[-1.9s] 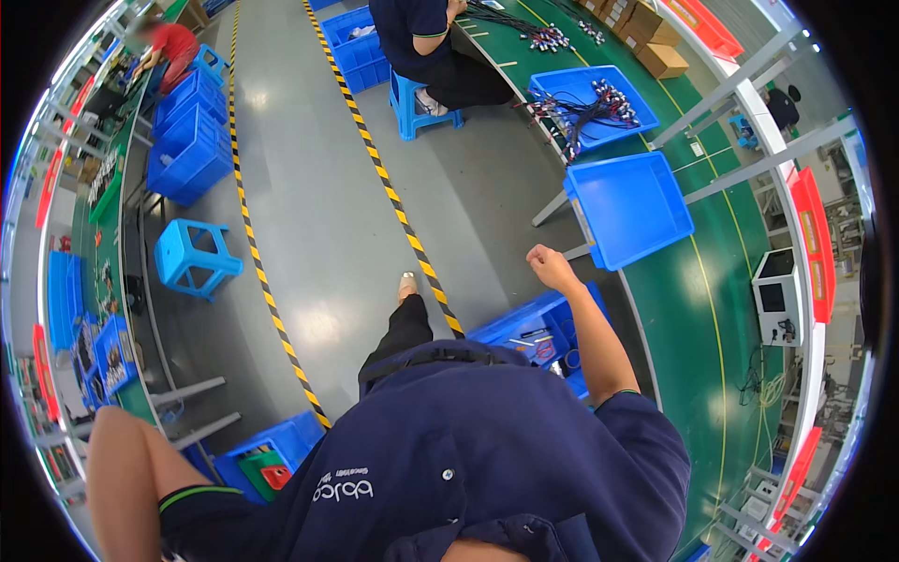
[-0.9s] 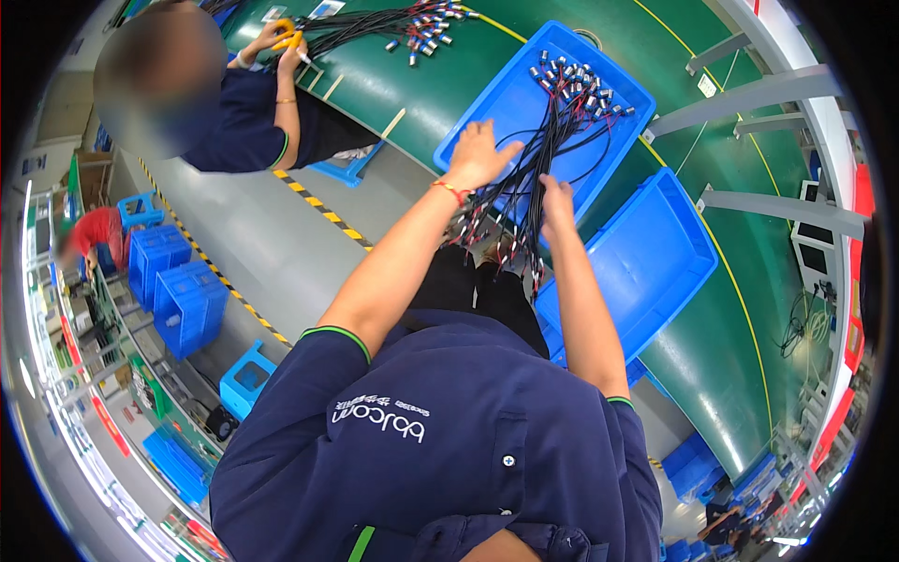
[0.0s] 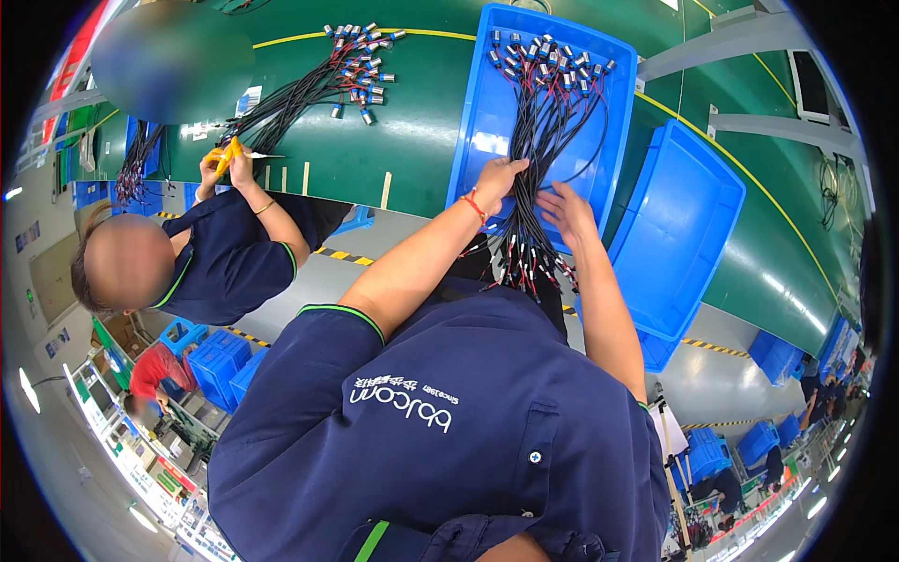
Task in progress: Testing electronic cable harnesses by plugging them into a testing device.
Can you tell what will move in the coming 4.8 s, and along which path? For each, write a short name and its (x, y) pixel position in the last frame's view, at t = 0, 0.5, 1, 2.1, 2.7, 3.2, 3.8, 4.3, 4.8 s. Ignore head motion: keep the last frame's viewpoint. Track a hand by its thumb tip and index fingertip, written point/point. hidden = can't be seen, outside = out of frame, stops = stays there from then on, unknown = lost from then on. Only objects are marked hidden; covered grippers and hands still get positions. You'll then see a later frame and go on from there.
left hand: (525, 158)/(528, 165) (507, 155)/(508, 162) (506, 154)/(507, 155) (506, 152)/(504, 160) (514, 151)/(508, 158) (512, 151)/(514, 156) (517, 149)/(518, 155) (524, 154)/(521, 154) (514, 151)/(517, 157)
right hand: (552, 181)/(544, 187) (558, 178)/(558, 181) (524, 187)/(538, 172) (518, 179)/(526, 180) (513, 181)/(524, 181) (521, 176)/(528, 178) (521, 174)/(520, 176) (525, 170)/(518, 173) (524, 172)/(532, 164)

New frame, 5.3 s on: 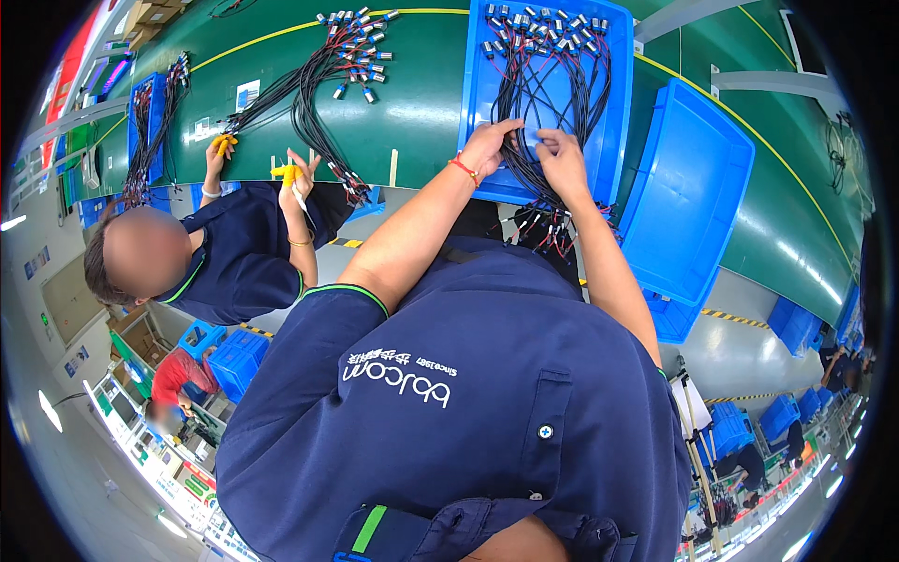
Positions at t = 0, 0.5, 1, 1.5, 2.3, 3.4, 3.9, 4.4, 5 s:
bundle of black cable harnesses: (525, 136) (518, 139) (520, 138) (534, 138) (525, 135) (508, 126) (544, 110) (542, 108) (539, 48)
left hand: (521, 120)/(523, 125) (521, 121)/(520, 125) (522, 117)/(527, 125) (552, 134)/(548, 137) (536, 122)/(538, 129) (516, 102)/(518, 116) (567, 68)/(570, 87) (578, 83)/(566, 101) outside
right hand: (538, 145)/(542, 134) (554, 134)/(554, 125) (534, 148)/(535, 146) (569, 139)/(584, 133) (564, 131)/(573, 132) (516, 156)/(521, 164) (534, 104)/(516, 119) (571, 97)/(555, 99) (569, 114)/(571, 126)

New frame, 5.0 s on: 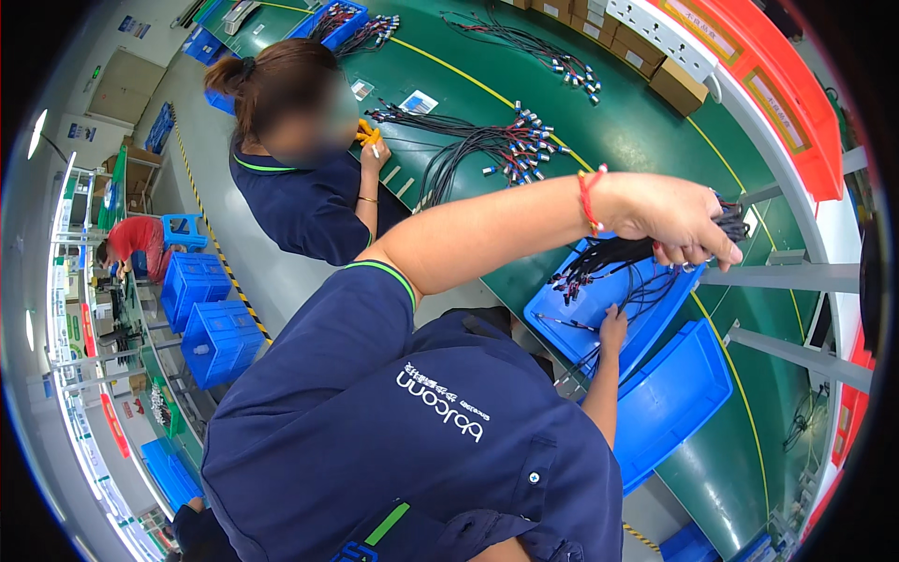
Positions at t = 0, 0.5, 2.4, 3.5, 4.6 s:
bundle of black cable harnesses: (643, 253) (681, 333) outside outside outside
left hand: (738, 261)/(715, 271) (792, 303)/(773, 314) outside outside outside
right hand: (616, 303)/(610, 313) (641, 347)/(634, 332) outside outside outside

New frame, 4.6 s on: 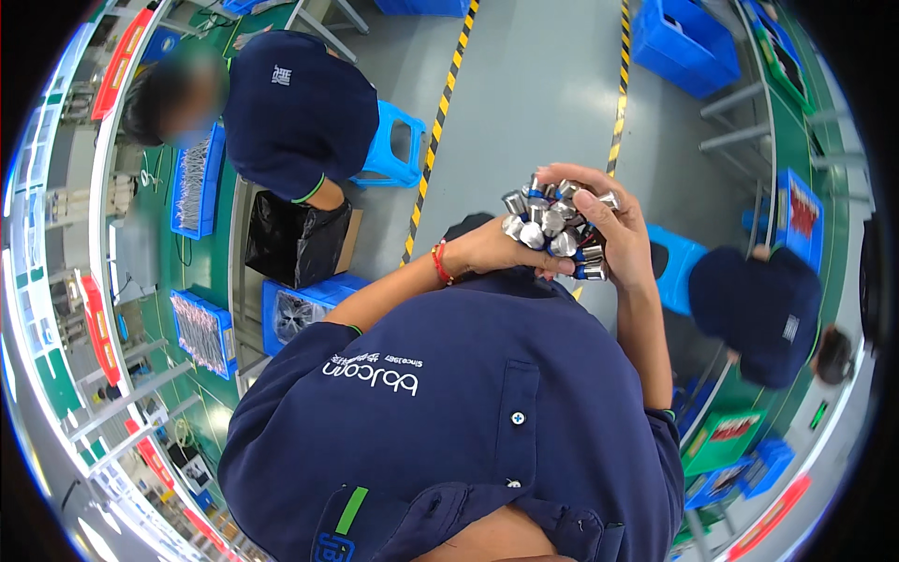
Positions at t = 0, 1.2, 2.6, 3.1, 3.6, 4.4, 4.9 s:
bundle of black cable harnesses: (551, 239) outside hidden hidden hidden hidden hidden
right hand: (593, 182)/(555, 171) outside unknown

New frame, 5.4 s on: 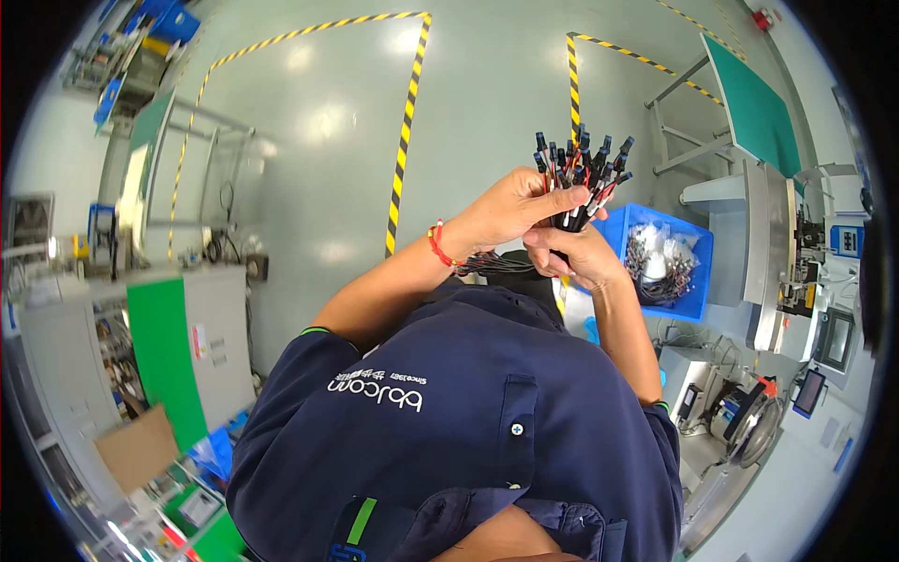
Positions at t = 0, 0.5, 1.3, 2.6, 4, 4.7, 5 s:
bundle of black cable harnesses: (565, 214) outside outside hidden hidden hidden hidden
left hand: (584, 192)/(601, 205) outside unknown
right hand: (528, 233)/(541, 252) outside outside unknown

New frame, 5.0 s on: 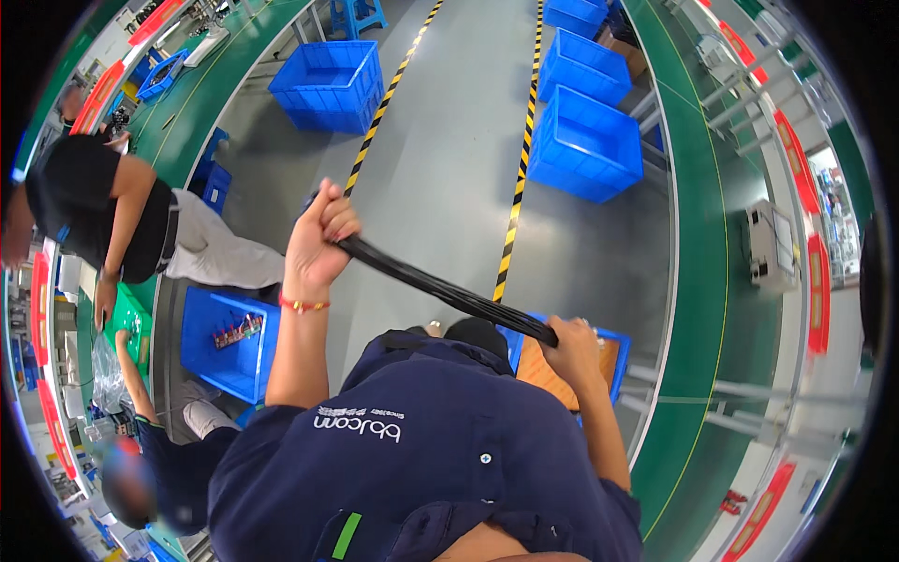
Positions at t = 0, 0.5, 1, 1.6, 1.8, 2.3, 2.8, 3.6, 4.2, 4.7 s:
bundle of black cable harnesses: (442, 289) (503, 31) outside outside outside outside outside outside outside outside
left hand: (327, 182)/(334, 194) outside outside outside outside outside outside outside outside outside
right hand: (541, 340)/(547, 332) (595, 85)/(589, 73) (573, 2)/outside outside outside outside outside outside outside outside

